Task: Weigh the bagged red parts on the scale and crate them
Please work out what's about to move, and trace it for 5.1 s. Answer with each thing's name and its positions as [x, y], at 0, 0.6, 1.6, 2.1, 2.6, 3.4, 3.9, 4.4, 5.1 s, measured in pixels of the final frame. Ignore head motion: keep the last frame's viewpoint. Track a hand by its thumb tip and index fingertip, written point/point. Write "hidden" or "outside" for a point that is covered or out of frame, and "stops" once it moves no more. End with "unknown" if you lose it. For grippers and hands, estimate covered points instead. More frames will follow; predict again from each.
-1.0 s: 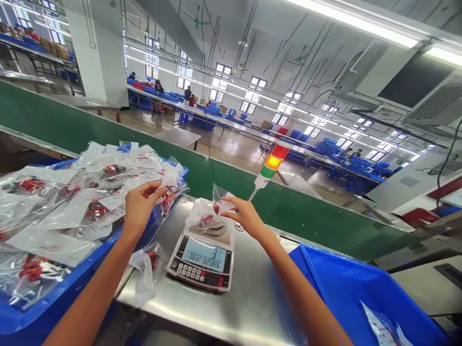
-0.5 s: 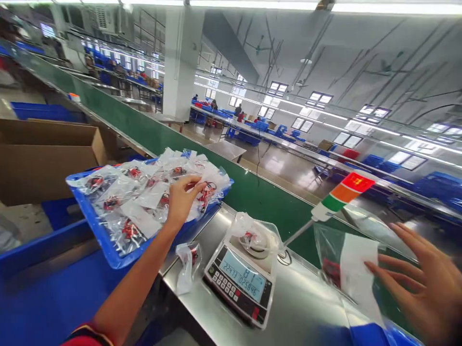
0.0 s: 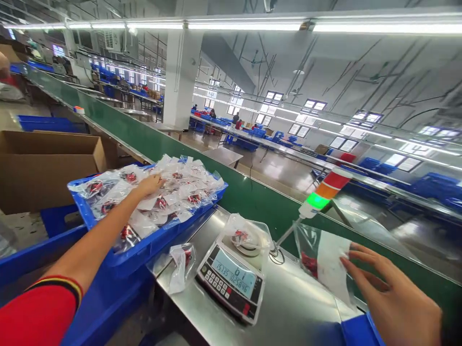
clear bag of red parts: [241, 235] [244, 233] [169, 168] hidden hidden hidden hidden hidden hidden
clear bag of red parts: [324, 259] [298, 255] [250, 232] [250, 232] [250, 232] [242, 217] [218, 214] [246, 290] [288, 323]
clear bag of red parts: hidden hidden hidden outside outside [312, 249] [247, 236] stops
clear bag of red parts: hidden hidden hidden hidden hidden [336, 257] [301, 233] outside [294, 339]
left hand: [173, 174]/[165, 176] [230, 227]/[236, 230] [173, 162]/[169, 158] unknown
right hand: [347, 265]/[344, 258] [320, 245]/[318, 249] [314, 267]/[309, 266] outside outside [346, 266]/[340, 259] [307, 236]/[306, 237] [327, 339]/[314, 339] outside/[309, 341]

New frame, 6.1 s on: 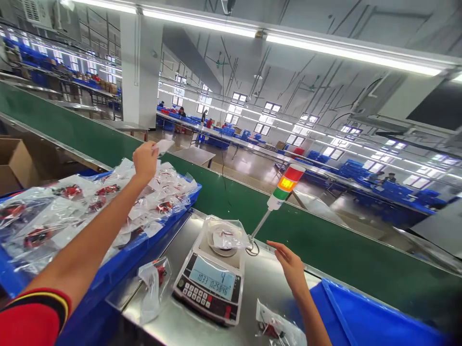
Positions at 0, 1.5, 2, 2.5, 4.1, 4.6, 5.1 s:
clear bag of red parts: [279, 327] [279, 327] [279, 327] [279, 327] [139, 186] hidden hidden
clear bag of red parts: [227, 237] [175, 148] hidden hidden hidden hidden hidden
clear bag of red parts: hidden hidden outside outside [225, 236] stops
left hand: [157, 150]/[157, 151] [166, 150]/[168, 148] unknown
right hand: [275, 251]/[267, 244] [257, 237]/[255, 235] [435, 325]/[430, 325] outside [281, 274]/[275, 258] [273, 324]/[268, 303] unknown

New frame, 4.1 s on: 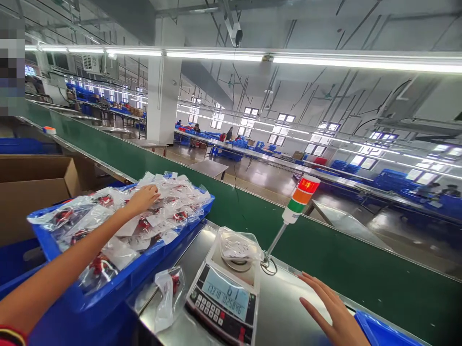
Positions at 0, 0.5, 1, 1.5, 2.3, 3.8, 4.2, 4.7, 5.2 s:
clear bag of red parts: hidden outside outside outside [395, 328] [246, 251] [248, 245] [208, 204] [163, 206]
clear bag of red parts: hidden hidden hidden hidden outside hidden outside [244, 248] [239, 251]
clear bag of red parts: hidden hidden hidden hidden hidden hidden outside outside [310, 279]
left hand: [161, 193]/[159, 195] outside unknown
right hand: [302, 297]/[295, 278] outside/[289, 332] unknown

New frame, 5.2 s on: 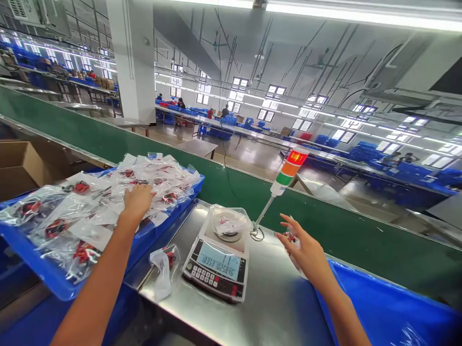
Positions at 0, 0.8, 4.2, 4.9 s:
clear bag of red parts: [292, 242] [279, 299] hidden hidden
clear bag of red parts: [411, 336] [411, 336] hidden [232, 224]
left hand: [156, 188]/[155, 192] [270, 300]/[265, 278] [160, 178]/[161, 178] [180, 236]/[184, 235]
right hand: [279, 231]/[281, 216] [294, 304]/[285, 300] unknown

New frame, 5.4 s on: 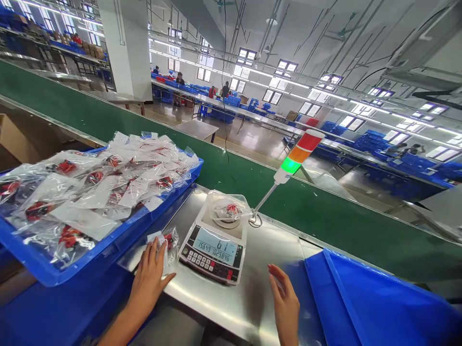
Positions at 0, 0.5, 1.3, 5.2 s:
clear bag of red parts: [163, 249] [155, 245] [220, 212] [220, 212]
clear bag of red parts: [230, 211] [227, 209] [187, 148] hidden
left hand: [167, 264]/[163, 243] [149, 259]/[154, 238] [212, 251]/[215, 235] unknown
right hand: [271, 272]/[269, 265] [243, 207]/[237, 209] [202, 143]/[198, 146] unknown

